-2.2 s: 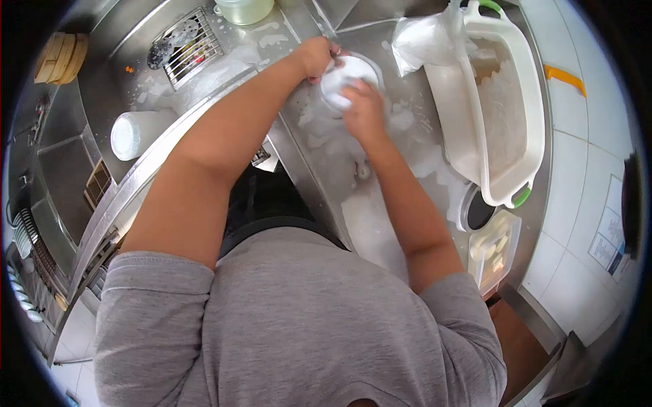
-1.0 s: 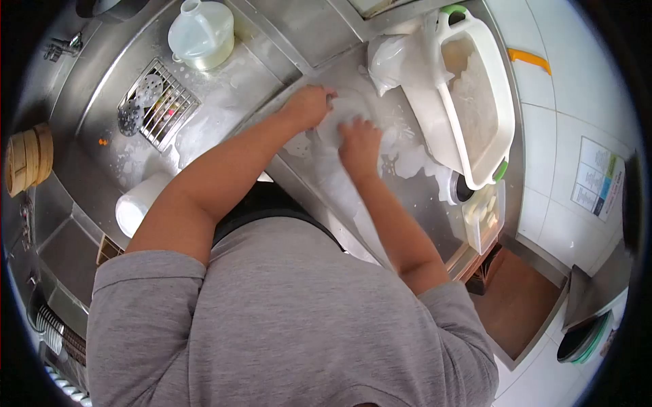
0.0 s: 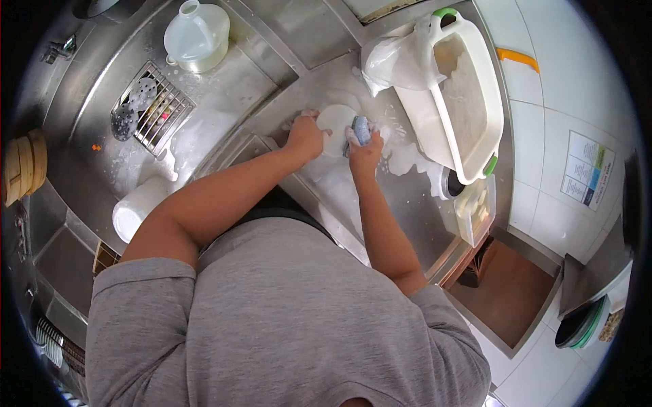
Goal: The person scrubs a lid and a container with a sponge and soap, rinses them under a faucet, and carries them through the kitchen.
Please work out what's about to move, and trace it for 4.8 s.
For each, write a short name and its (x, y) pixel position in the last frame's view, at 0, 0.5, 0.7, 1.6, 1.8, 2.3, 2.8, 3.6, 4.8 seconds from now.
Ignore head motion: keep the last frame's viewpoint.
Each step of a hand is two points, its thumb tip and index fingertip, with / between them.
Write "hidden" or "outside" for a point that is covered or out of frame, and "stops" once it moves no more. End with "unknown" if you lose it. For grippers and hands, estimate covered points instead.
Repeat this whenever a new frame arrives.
round white plastic lid: (337, 130) (345, 150) (357, 168) (354, 196) (364, 192) (407, 191) (444, 206) (424, 185) (440, 195)
blue and green sponge: (362, 130) (366, 158) (375, 183) (376, 209) (387, 191) (419, 170) (436, 169) (429, 189) (457, 210)
left hand: (327, 122)/(316, 110) (330, 139)/(322, 128) (351, 164)/(342, 151) (373, 165)/(351, 163) (380, 172)/(365, 175) (417, 167)/(403, 184) (446, 216)/(432, 219) (445, 191)/(437, 165) (463, 179)/(448, 162)
right hand: (351, 129)/(368, 125) (358, 160)/(375, 146) (370, 187)/(381, 170) (378, 212)/(374, 185) (380, 199)/(394, 179) (412, 172)/(420, 165) (444, 167)/(436, 164) (436, 181)/(424, 166) (473, 194)/(462, 180)

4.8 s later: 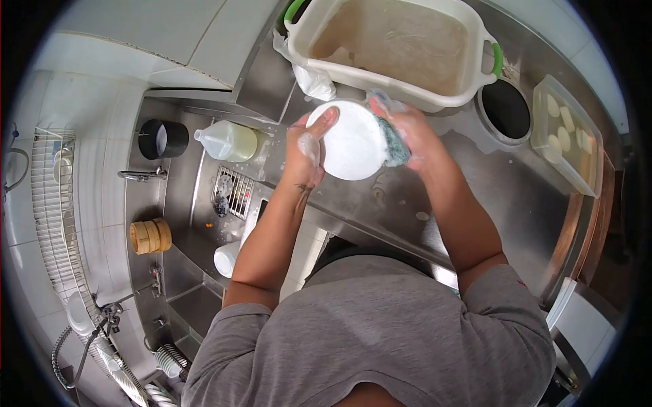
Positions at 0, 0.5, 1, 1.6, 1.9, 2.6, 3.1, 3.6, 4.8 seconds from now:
round white plastic lid: (347, 139) (344, 121) (348, 157) (350, 162) (345, 166) (349, 167) (351, 162) (345, 162) (262, 182)
blue and green sponge: (392, 138) (374, 166) (348, 155) (348, 137) (319, 161) (326, 147) (349, 157) (356, 168) (214, 263)
left hand: (332, 106)/(332, 105) (325, 102)/(340, 100) (321, 138)/(339, 136) (318, 150)/(333, 149) (310, 153)/(330, 152) (299, 159)/(328, 157) (319, 154)/(331, 156) (312, 155)/(323, 160) (221, 260)/(218, 252)
right hand: (373, 105)/(361, 105) (358, 149)/(357, 129) (345, 159)/(352, 145) (350, 150)/(345, 144) (325, 161)/(314, 159) (329, 148)/(322, 144) (350, 166)/(342, 161) (357, 173)/(353, 167) (220, 267)/(215, 267)

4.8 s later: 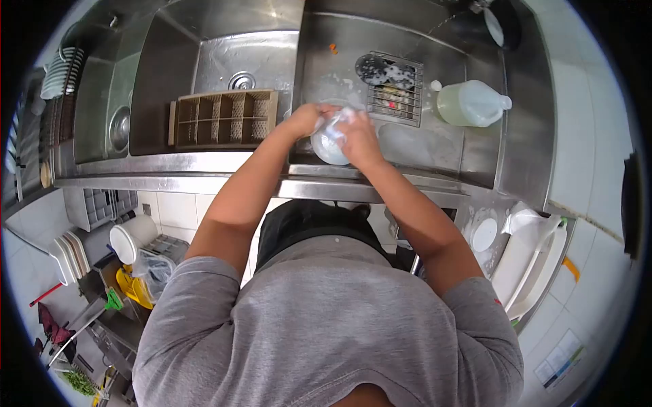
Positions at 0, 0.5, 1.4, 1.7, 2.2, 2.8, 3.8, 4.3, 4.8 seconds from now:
blue and green sponge: (341, 124) (332, 126) (398, 118) (391, 106) (381, 118) (379, 115) (389, 120) (465, 118) (465, 118)
translucent white plastic jar: (332, 139) (326, 137) (365, 146) (373, 133) (381, 147) (384, 148) (389, 145) (368, 74) (380, 51)
left hand: (331, 118)/(338, 107) (341, 113)/(346, 116) (359, 110)/(354, 115) (366, 112)/(356, 110) (364, 149)/(357, 141) (367, 157)/(356, 147) (374, 141)/(365, 144) (329, 55)/(338, 61) (342, 54)/(356, 57)
right hand: (339, 137)/(335, 128) (334, 144)/(328, 139) (386, 117)/(384, 118) (379, 114)/(384, 100) (372, 121)/(377, 120) (371, 112)/(369, 113) (389, 127)/(388, 120) (438, 5)/outside (439, 20)/(431, 19)

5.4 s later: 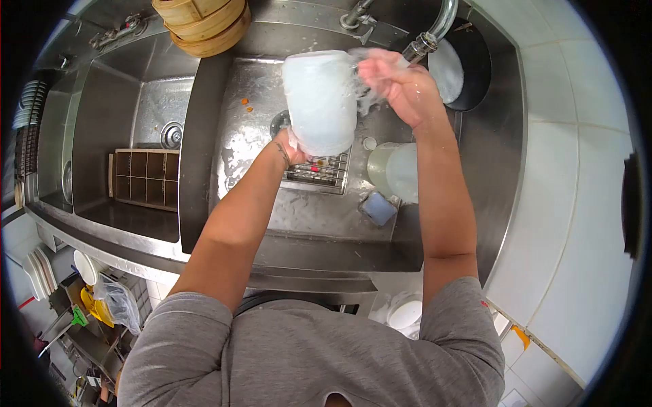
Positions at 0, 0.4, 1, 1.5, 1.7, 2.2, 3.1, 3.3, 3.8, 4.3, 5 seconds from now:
translucent white plastic jar: (321, 103) (330, 111) (349, 109) (352, 122) (340, 104) (358, 101) (368, 128) (359, 162) (324, 135) (314, 117) (334, 94)
left hand: (303, 120)/(319, 121) (330, 128)/(340, 140) (339, 79)/(346, 81) (351, 91)/(361, 86) (330, 70)/(330, 80) (364, 96)/(365, 65) (374, 129)/(365, 92) (351, 123)/(348, 124) (279, 145)/(289, 129) (300, 153)/(306, 143) (361, 84)/(362, 82)
right hand: (381, 65)/(366, 59) (361, 72)/(355, 59) (363, 96)/(371, 85) (371, 96)/(372, 93) (349, 107)/(354, 90) (390, 115)/(379, 108) (347, 120)/(327, 116) (345, 125)/(324, 120) (358, 96)/(341, 96) (335, 83)/(326, 78) (360, 82)/(364, 73)

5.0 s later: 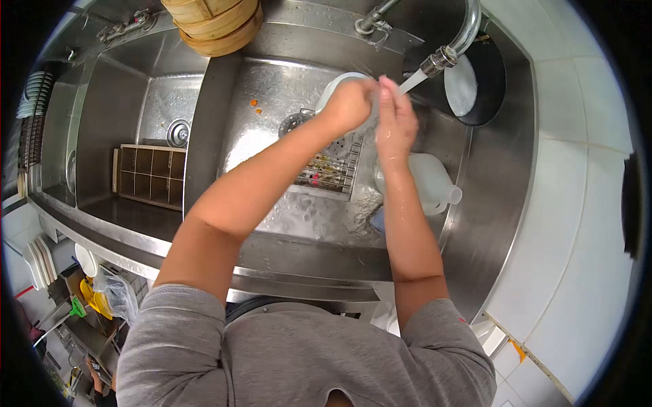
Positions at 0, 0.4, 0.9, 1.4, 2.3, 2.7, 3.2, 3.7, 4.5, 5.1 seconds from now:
blue and green sponge: (379, 220) (379, 220) (374, 224) (301, 192) (306, 199) (310, 206) (317, 211) (319, 227) (319, 234) (302, 188)
translucent white plastic jar: (346, 102) (344, 101) (315, 142) (269, 209) (277, 210) (276, 212) (280, 217) (282, 218) (281, 218) (276, 210)
left hand: (375, 93)/(376, 91) (387, 87)/(381, 90) (307, 136)/(304, 127) (285, 210)/(254, 166) (291, 217)/(280, 173) (294, 224)/(290, 180) (294, 231)/(300, 188) (293, 234)/(303, 192) (292, 236)/(303, 193) (289, 218)/(283, 175)
right hand: (374, 91)/(379, 82) (384, 80)/(381, 89) (377, 228)/(382, 217) (312, 188)/(313, 170) (300, 190)/(308, 186) (308, 192)/(310, 192) (310, 194)/(312, 196) (312, 211)/(315, 210) (312, 220)/(314, 218) (292, 170)/(302, 176)

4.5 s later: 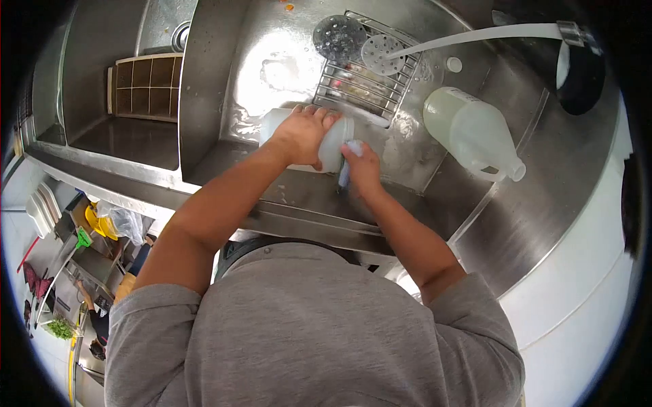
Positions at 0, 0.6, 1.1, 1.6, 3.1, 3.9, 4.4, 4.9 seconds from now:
blue and green sponge: (348, 164) (337, 104) (355, 140) (342, 157) (381, 124) stops
translucent white plastic jar: (306, 139) (301, 130) (288, 129) (282, 135) (456, 31) (421, 31) (421, 6) (439, 24)
left hand: (317, 164)/(338, 112) (316, 142)/(315, 86) (319, 154)/(318, 92) (313, 157)/(320, 105) (469, 55)/(476, 30) outside (380, 9)/(400, 20) (466, 4)/outside
right hand: (342, 144)/(344, 142) (326, 81)/(337, 90) (347, 128)/(360, 117) (330, 147)/(333, 133) (543, 54)/(532, 36) outside (485, 2)/outside (477, 45)/(473, 35)

